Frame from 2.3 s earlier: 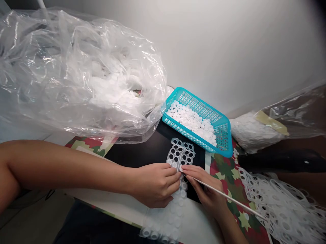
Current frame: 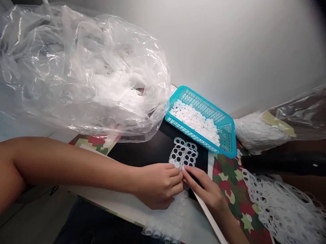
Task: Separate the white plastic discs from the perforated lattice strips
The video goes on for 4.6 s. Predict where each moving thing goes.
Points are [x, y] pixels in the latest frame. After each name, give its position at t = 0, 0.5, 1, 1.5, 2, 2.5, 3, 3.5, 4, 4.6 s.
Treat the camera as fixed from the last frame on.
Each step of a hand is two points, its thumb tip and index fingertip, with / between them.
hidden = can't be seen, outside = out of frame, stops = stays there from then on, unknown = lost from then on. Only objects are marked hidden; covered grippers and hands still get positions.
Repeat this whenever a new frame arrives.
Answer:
long flat white stick tool: [209, 217] [225, 210] [249, 189] [227, 202] [218, 198] [215, 202] [217, 210] [218, 196] [205, 221] [236, 200]
right hand: [191, 182]/[182, 172] [201, 172]/[197, 162] [227, 158]/[226, 149] [193, 172]/[187, 166] [185, 175]/[179, 174] [185, 175]/[176, 172] [185, 175]/[177, 170] [187, 173]/[179, 169] [182, 178]/[174, 170] [200, 167]/[195, 160]

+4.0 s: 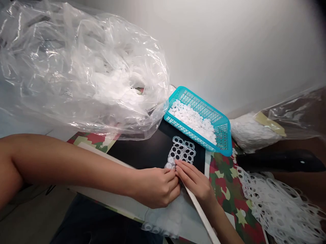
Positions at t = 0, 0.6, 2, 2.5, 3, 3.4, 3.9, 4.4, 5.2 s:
long flat white stick tool: [202, 216] [231, 195] [210, 187] [214, 187] [225, 186] [226, 189] [210, 190] [207, 193] [214, 202]
left hand: [173, 193]/[177, 184] [172, 196]/[179, 185] [172, 196]/[179, 186] [173, 196]/[178, 186] [171, 197]/[179, 186] [172, 210]/[180, 191] [171, 222]/[181, 195] stops
right hand: [180, 176]/[173, 168] [198, 165]/[193, 157] [181, 166]/[172, 162] [184, 164]/[176, 159] [196, 159]/[191, 152] [190, 169]/[183, 164] [180, 173]/[171, 169] [177, 175]/[170, 172] [189, 167]/[185, 160]

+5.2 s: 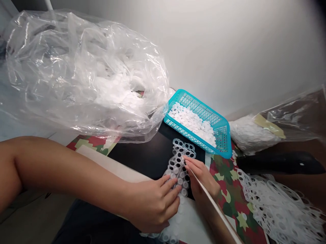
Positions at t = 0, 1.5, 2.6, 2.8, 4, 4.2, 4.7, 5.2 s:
long flat white stick tool: [214, 205] [208, 218] [214, 210] [216, 206] [238, 203] [226, 207] [226, 200] [215, 218]
left hand: [170, 223]/[181, 198] [171, 221]/[180, 198] [170, 222]/[180, 198] [171, 222]/[180, 199] [169, 223]/[179, 199] [170, 222]/[180, 199] [170, 222]/[180, 198] [169, 220]/[182, 192]
right hand: [189, 169]/[185, 163] [182, 183]/[173, 176] [182, 180]/[175, 175] [183, 180]/[175, 176] [200, 171]/[194, 164] [190, 180]/[183, 176] [190, 184]/[183, 181] [187, 181]/[179, 172]

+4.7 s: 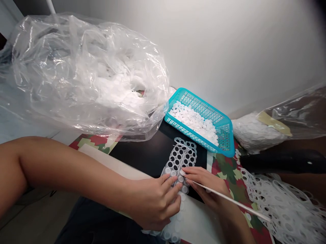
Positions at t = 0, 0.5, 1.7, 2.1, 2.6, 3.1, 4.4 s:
long flat white stick tool: [228, 199] [217, 217] [250, 179] [260, 186] [234, 193] [230, 179] [221, 202]
left hand: [171, 220]/[181, 197] [170, 218]/[184, 190] [169, 217]/[182, 193] [175, 207]/[184, 181] [176, 192]/[185, 171] [177, 191]/[184, 175] [172, 189]/[177, 179]
right hand: [192, 182]/[185, 180] [189, 180]/[180, 171] [225, 155]/[224, 147] [231, 154]/[227, 148] [196, 177]/[189, 172] [197, 163]/[191, 158] [191, 170]/[184, 162]

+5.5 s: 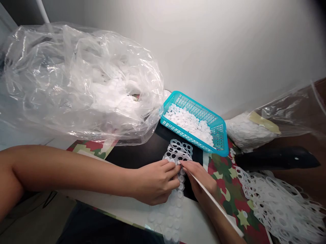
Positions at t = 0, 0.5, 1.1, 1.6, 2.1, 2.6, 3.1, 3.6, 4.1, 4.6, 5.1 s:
long flat white stick tool: [214, 201] [213, 200] [216, 182] [218, 188] [221, 194] [241, 196] [223, 197] [223, 191] [220, 207] [214, 209] [222, 191]
left hand: [170, 191]/[174, 181] [169, 191]/[174, 181] [169, 192]/[175, 183] [169, 192]/[176, 182] [169, 192]/[177, 181] [170, 193]/[182, 178] [171, 193]/[179, 174] [172, 193]/[181, 177] [170, 195]/[184, 179] [168, 195]/[184, 179] [168, 199]/[179, 181]
right hand: [187, 172]/[180, 164] [188, 170]/[180, 163] [187, 169]/[179, 167] [187, 171]/[179, 168] [193, 167]/[185, 160] [199, 176]/[190, 172] [192, 174]/[183, 168] [192, 175]/[184, 170] [190, 176]/[181, 169] [190, 172]/[183, 162] [191, 170]/[184, 164]

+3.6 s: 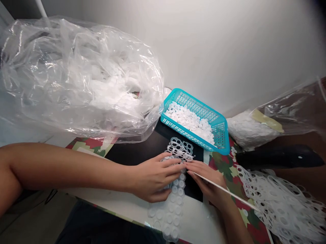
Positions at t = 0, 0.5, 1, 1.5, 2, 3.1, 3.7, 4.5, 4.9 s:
long flat white stick tool: [223, 190] [220, 206] [214, 207] [222, 189] [215, 202] [210, 178] [206, 190] [210, 182] [203, 178]
left hand: [171, 191]/[181, 175] [170, 193]/[184, 177] [168, 193]/[184, 177] [167, 196]/[179, 179] [167, 198]/[178, 180] [172, 198]/[180, 180] [170, 199]/[179, 182] stops
right hand: [192, 173]/[184, 168] [190, 175]/[181, 167] [191, 170]/[183, 161] [192, 168]/[184, 162] [191, 168]/[184, 159] [181, 166]/[172, 160] [179, 168]/[170, 162] [180, 164]/[172, 157] [175, 164]/[166, 159]

